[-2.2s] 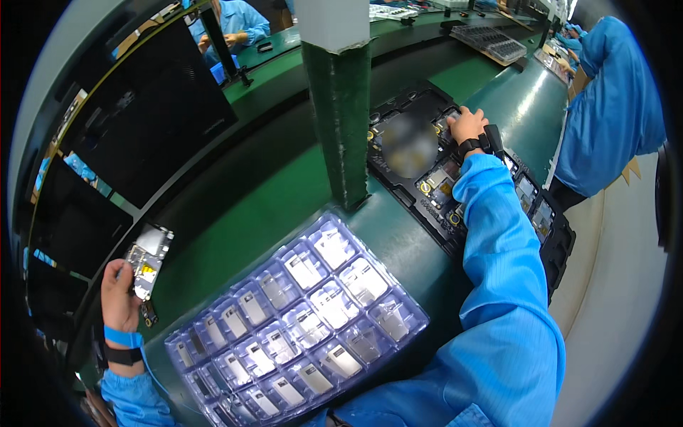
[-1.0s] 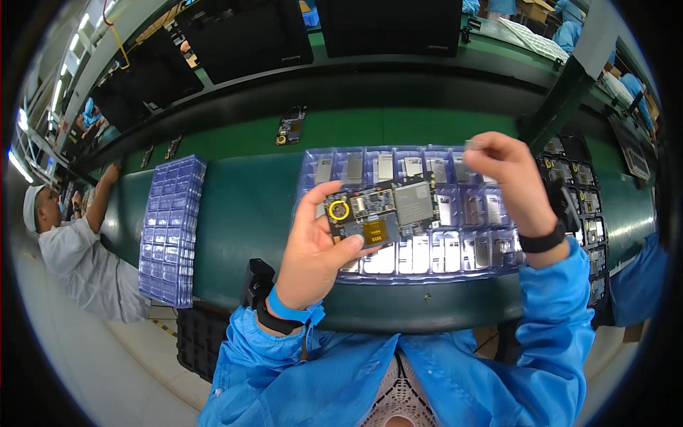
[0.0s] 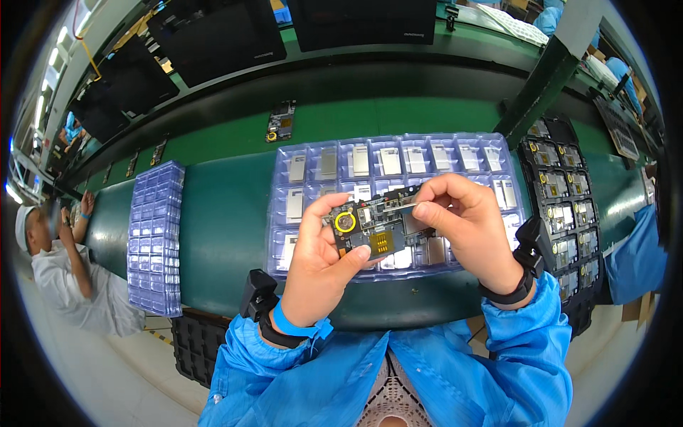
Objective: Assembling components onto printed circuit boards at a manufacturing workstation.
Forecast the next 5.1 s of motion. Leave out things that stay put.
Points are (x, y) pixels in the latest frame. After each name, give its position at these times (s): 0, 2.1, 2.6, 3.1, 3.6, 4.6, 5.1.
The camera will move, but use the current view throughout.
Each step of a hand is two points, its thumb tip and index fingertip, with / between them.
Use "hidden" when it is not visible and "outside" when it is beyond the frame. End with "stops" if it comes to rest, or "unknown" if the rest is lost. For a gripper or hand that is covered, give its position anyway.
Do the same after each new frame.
circuit board with yellow ring: (379, 222) (392, 224) (391, 225) (389, 226) (392, 225) (400, 227) (400, 227)
small metal shield cover: (399, 208) (392, 218) (391, 219) (387, 225) stops
left hand: (370, 250)/(349, 195) (383, 249)/(363, 197) (383, 249)/(365, 198) (375, 232)/(359, 203) (378, 232)/(364, 205) (375, 231)/(357, 209) (373, 229)/(357, 208)
right hand: (417, 210)/(418, 203) (410, 208)/(411, 204) (408, 209)/(409, 204) (407, 217)/(413, 210) (407, 219)/(414, 213) (411, 225)/(426, 200) (415, 228)/(424, 210)

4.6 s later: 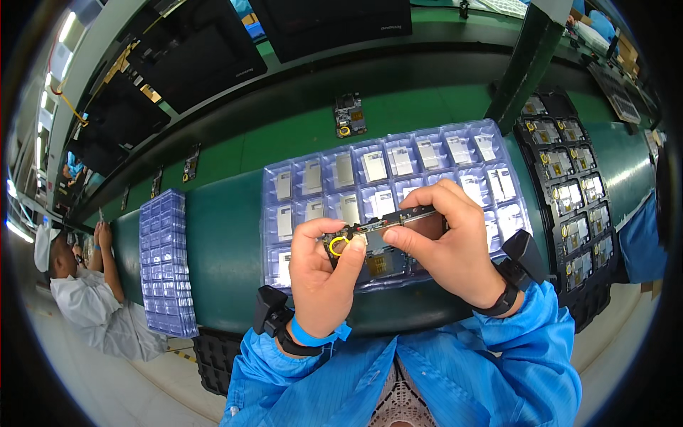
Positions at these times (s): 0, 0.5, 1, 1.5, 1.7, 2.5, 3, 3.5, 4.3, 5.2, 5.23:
circuit board with yellow ring: (384, 237) (384, 236) (386, 241) (386, 238) (385, 236) (443, 196) (587, 117) (559, 110) (554, 103) (560, 106) (560, 106)
small metal shield cover: (379, 237) (378, 235) (381, 238) (381, 241) (379, 237) (427, 190) (583, 113) (557, 106) hidden (560, 103) (560, 103)
circuit board with yellow ring: (349, 115) (349, 115) (349, 115) (349, 115) (349, 115) (349, 115) (349, 115) (349, 115) (462, 82) (457, 101) (448, 99)
left hand: (359, 244)/(338, 223) (356, 242)/(338, 222) (362, 246)/(343, 226) (361, 247)/(340, 229) (361, 242)/(340, 223) (355, 203)/(331, 156) (377, 113)/(365, 105) (411, 147)/(411, 125) (405, 135)/(408, 119) (389, 117)/(396, 106) (384, 112)/(387, 101)
right hand: (395, 234)/(408, 206) (401, 235)/(406, 217) (404, 230)/(411, 222) (395, 233)/(404, 215) (396, 229)/(404, 210) (466, 195)/(476, 154) (606, 109)/(604, 104) (571, 101)/(574, 102) (546, 106)/(552, 98) (570, 330)/(563, 342) (559, 328)/(555, 343)

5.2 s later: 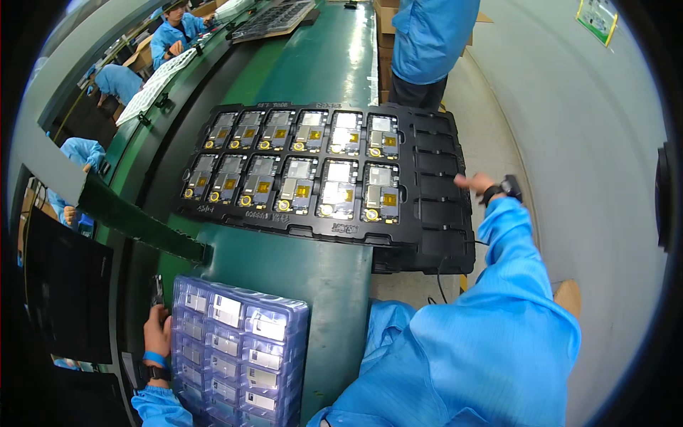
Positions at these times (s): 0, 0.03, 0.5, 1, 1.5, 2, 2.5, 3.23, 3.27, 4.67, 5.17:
circuit board with yellow ring: (158, 291) (157, 293) (153, 301) (122, 312) (89, 352) (109, 410) outside outside outside outside outside
empty black plastic tray: (425, 187) (425, 187) (426, 191) (488, 152) (513, 123) (349, 103) (290, 141) (310, 147) (309, 146) (298, 168) (298, 168)
circuit board with yellow ring: outside outside outside outside outside outside outside outside outside outside (143, 382)
left hand: (172, 321)/(165, 309) (168, 322)/(160, 312) (160, 321)/(140, 310) (127, 324)/(121, 315) (99, 372)/(93, 365) outside unknown
right hand: (457, 178)/(469, 183) (450, 192)/(466, 193) (454, 211)/(464, 205) (538, 185)/(541, 173) (564, 161)/(562, 146) (425, 93)/(418, 91) (242, 204)/(241, 201) (332, 188)/(322, 172) (325, 193)/(315, 177) (322, 209)/(307, 190) (259, 246)/(241, 232)

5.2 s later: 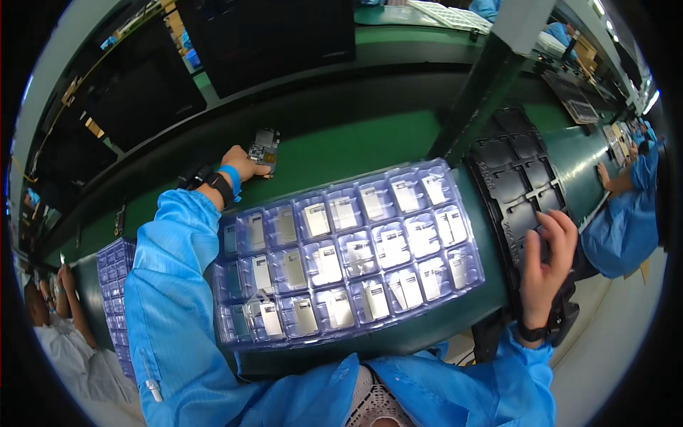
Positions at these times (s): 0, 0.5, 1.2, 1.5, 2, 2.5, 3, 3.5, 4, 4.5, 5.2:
circuit board with yellow ring: (264, 152) (163, 194) (304, 344) (300, 331) (300, 331) (312, 342) (326, 334) (338, 324) stops
small metal shield cover: hidden (451, 222) (416, 245) (396, 257) (432, 246) (395, 292) (349, 304) (344, 306) (347, 303) (347, 301) (343, 313)
left hand: (268, 168)/(248, 160) (139, 176)/(152, 158) (299, 325)/(275, 286) (305, 328)/(283, 287) (299, 336)/(289, 292) (308, 341)/(295, 296) (317, 333)/(306, 292) (333, 331)/(320, 289) (337, 331)/(323, 289) (341, 331)/(326, 289) (330, 320)/(316, 299)
right hand: (532, 236)/(539, 219) (460, 229)/(465, 218) (427, 241)/(416, 235) (411, 253)/(397, 243) (432, 259)/(436, 239) (407, 295)/(405, 280) (364, 300)/(364, 286) (358, 299)/(357, 290) (359, 296)/(360, 290) (360, 295)/(361, 288) (357, 307)/(361, 299)

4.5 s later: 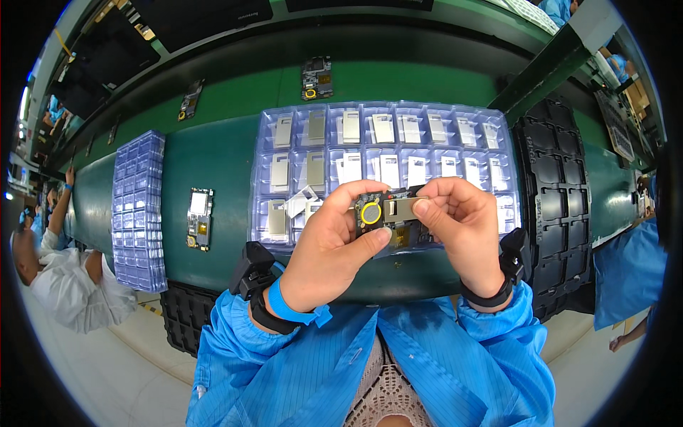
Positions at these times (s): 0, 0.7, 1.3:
left hand: (393, 237)/(386, 190) (384, 222)/(375, 196) (386, 224)/(376, 198)
right hand: (418, 204)/(419, 199) (415, 214)/(421, 205) (432, 199)/(455, 169)

